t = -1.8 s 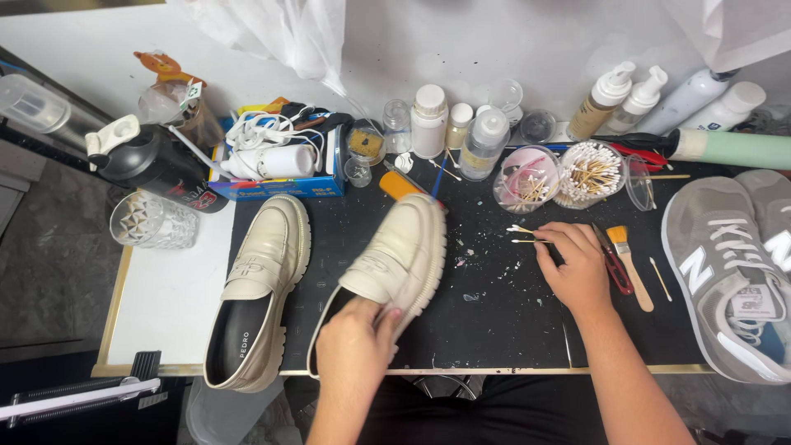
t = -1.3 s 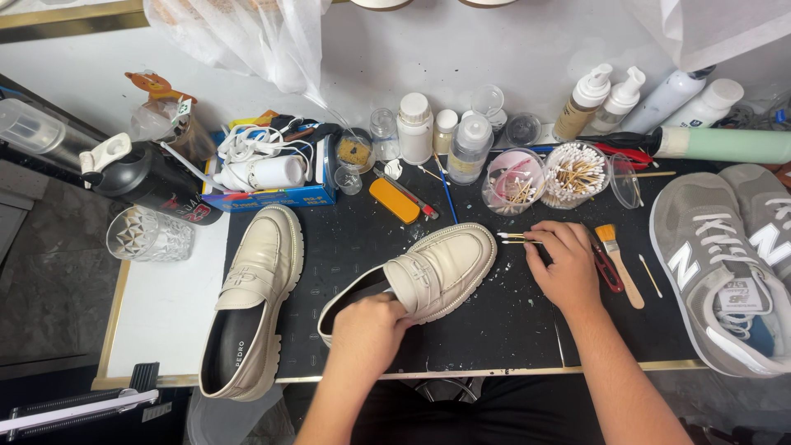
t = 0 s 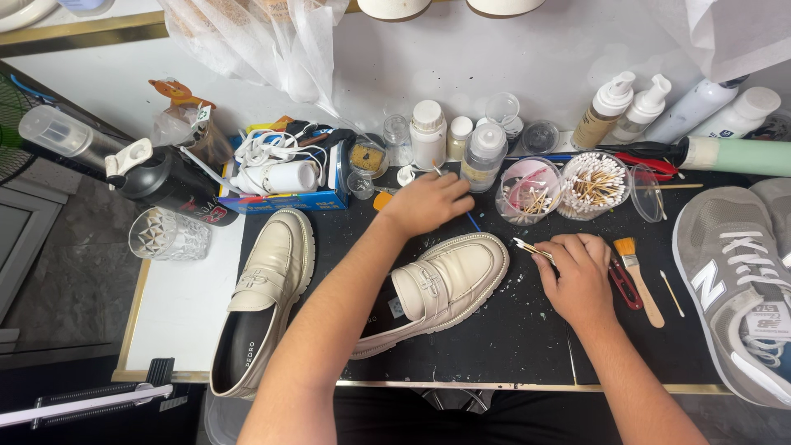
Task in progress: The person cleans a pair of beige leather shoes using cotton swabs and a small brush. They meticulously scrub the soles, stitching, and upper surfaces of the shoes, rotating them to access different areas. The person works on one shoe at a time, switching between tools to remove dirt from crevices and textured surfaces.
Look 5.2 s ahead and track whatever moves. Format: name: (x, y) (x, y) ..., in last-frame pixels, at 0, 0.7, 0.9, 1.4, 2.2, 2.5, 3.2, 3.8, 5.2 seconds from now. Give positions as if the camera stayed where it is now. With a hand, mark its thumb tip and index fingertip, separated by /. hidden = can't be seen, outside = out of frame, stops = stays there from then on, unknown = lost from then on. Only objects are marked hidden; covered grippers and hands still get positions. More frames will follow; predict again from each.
beige leather loafer: (426, 294) (426, 294) (426, 294) (426, 294) (426, 294) (426, 294) (424, 292) (406, 277) (412, 279)
orange scrub brush: (383, 200) (383, 200) (383, 200) (383, 200) (412, 216) (419, 184) (403, 176) stops
single cotton swab: hidden hidden hidden hidden hidden hidden hidden (557, 239) (486, 110)
thin blue paintbrush: (472, 220) (445, 190) (444, 190) (441, 192) hidden hidden hidden hidden hidden
red pen-shaped tool: hidden (445, 196) (437, 181) (428, 180) (421, 181) stops
left hand: (452, 208)/(463, 203) (423, 192)/(427, 192) (413, 188)/(414, 187) (409, 194)/(412, 191) (390, 214)/(399, 204) (400, 192)/(403, 184) (415, 327)/(393, 320) (388, 286)/(377, 282) (408, 301)/(387, 297)
right hand: (535, 258)/(538, 247) (540, 257)/(542, 248) (541, 257)/(541, 249) (541, 256)/(542, 247) (540, 256)/(541, 249) (540, 259)/(542, 252) (550, 250)/(550, 243) (560, 249)/(566, 241) (486, 139)/(503, 123)

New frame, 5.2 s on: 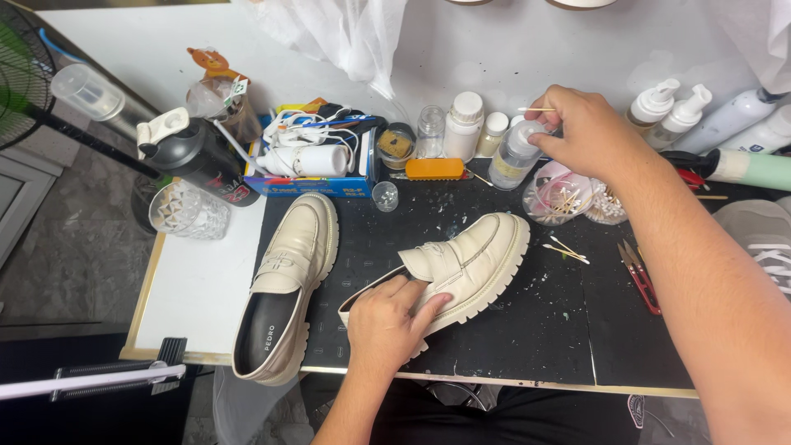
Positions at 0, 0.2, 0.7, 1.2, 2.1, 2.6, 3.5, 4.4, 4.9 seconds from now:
single cotton swab: (536, 109) (545, 103) (572, 107) (574, 108) (565, 108) (552, 101) (555, 105) (539, 259) (539, 260)
left hand: (448, 300)/(423, 294) (447, 298)/(424, 291) (445, 295)/(422, 286) (446, 296)/(423, 288) (445, 296)/(423, 288) (447, 299)/(424, 291) (446, 301)/(422, 295) (434, 324)/(413, 299) (433, 323)/(417, 306)
right hand: (532, 139)/(554, 124) (539, 139)/(557, 124) (539, 144)/(582, 134) (539, 142)/(580, 133) (537, 142)/(573, 134) (534, 140)/(562, 128) (538, 142)/(571, 130) (500, 275)/(524, 272) (503, 274)/(526, 271)

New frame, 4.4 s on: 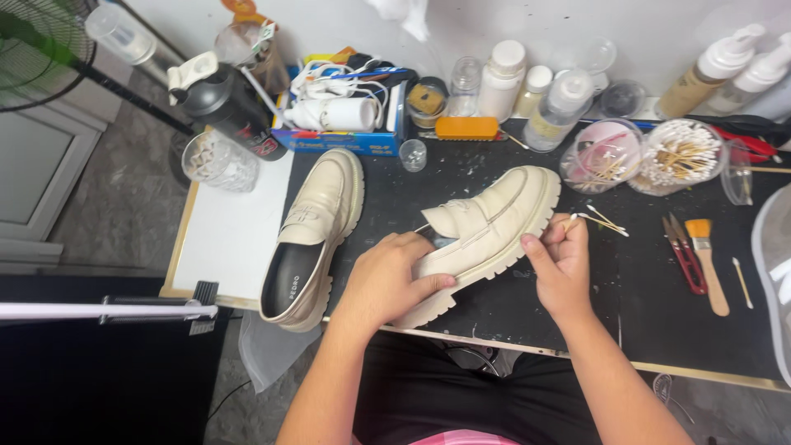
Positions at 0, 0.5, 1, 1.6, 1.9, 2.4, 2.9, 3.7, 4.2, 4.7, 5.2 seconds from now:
beige leather loafer: (470, 245) (473, 243) (475, 250) (513, 237) (512, 245) (505, 240) (488, 265) (445, 246) (454, 246) (446, 239) (444, 241)
single cotton swab: (570, 224) (570, 226) (570, 232) (540, 339) (561, 342) (546, 341) (590, 300) (592, 90) (649, 143) (561, 278) (545, 278)
left hand: (455, 281)/(435, 256) (454, 280)/(438, 264) (421, 278)/(383, 296) (493, 258)/(451, 287) (508, 286)/(475, 272) (499, 289)/(481, 290) (513, 321)/(498, 247) (530, 304)/(510, 292) (557, 275)/(528, 285) (497, 247)/(500, 256) (498, 248)/(503, 260)
right hand: (526, 238)/(552, 237) (529, 238)/(554, 236) (531, 243)/(552, 247) (454, 310)/(523, 298) (470, 315)/(551, 302) (463, 320)/(535, 301) (505, 343)/(554, 268) (597, 101)/(601, 93) (617, 136)/(620, 136) (554, 280)/(569, 279) (537, 278)/(552, 283)

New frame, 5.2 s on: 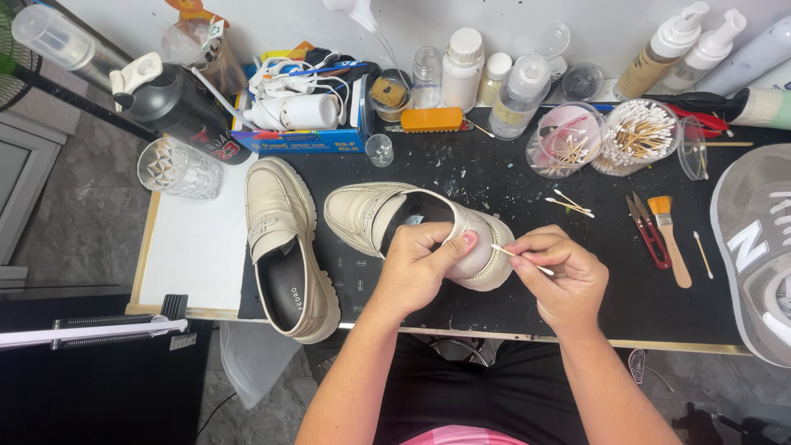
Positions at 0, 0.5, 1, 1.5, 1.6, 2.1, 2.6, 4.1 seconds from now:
single cotton swab: (522, 260) (525, 258) (526, 259) (527, 260) (527, 260) (543, 255) (543, 257) (527, 255)
left hand: (472, 233)/(478, 245) (476, 233)/(483, 244) (480, 235)/(483, 247) (480, 236)/(486, 245) (481, 235)/(486, 245) (498, 237)/(490, 250) (525, 260)/(501, 240) (524, 247)/(507, 223)
right hand: (514, 261)/(528, 264) (517, 259)/(530, 262) (520, 259)/(531, 264) (519, 260)/(531, 266) (520, 259)/(531, 266) (537, 256)/(547, 261) (543, 258)/(543, 251) (528, 259)/(526, 255)

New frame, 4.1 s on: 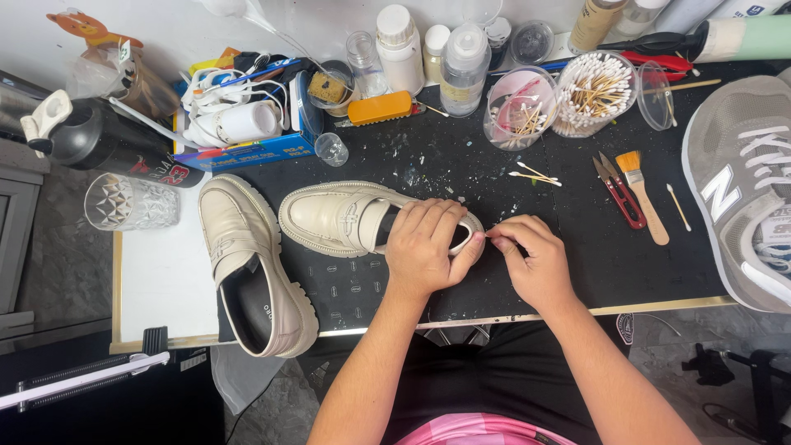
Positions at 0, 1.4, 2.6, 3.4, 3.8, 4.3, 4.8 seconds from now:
beige leather loafer: (377, 224) (382, 227) (407, 229) stops
single cotton swab: (492, 235) (502, 37) (506, 219) (504, 228) (501, 231) stops
left hand: (482, 230)/(461, 208) (411, 270)/(389, 252) (442, 217)/(415, 208) (438, 208)/(411, 203) stops
right hand: (494, 239)/(490, 235) (497, 41)/(498, 40) (507, 223)/(510, 214) (498, 229)/(500, 223) (494, 229)/(496, 222) (500, 224)/(501, 216) (496, 221)/(497, 213)

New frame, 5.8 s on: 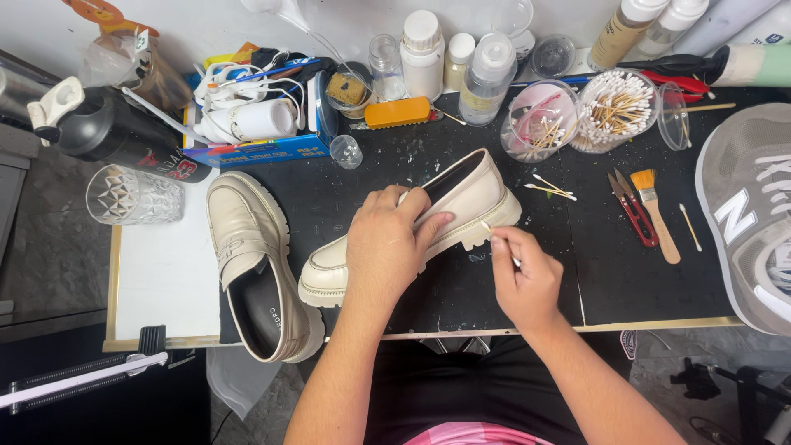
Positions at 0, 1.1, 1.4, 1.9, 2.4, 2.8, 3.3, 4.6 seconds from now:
single cotton swab: (499, 242) (504, 219) (506, 210) (491, 214) (489, 214) (488, 212) (480, 222) (490, 238)
right hand: (503, 232)/(503, 224) (507, 223)/(504, 218) (510, 214)/(510, 205) (500, 221)/(495, 210) (497, 217)/(492, 206) (494, 221)/(488, 210) (493, 226)/(488, 216) (486, 240)/(487, 232)

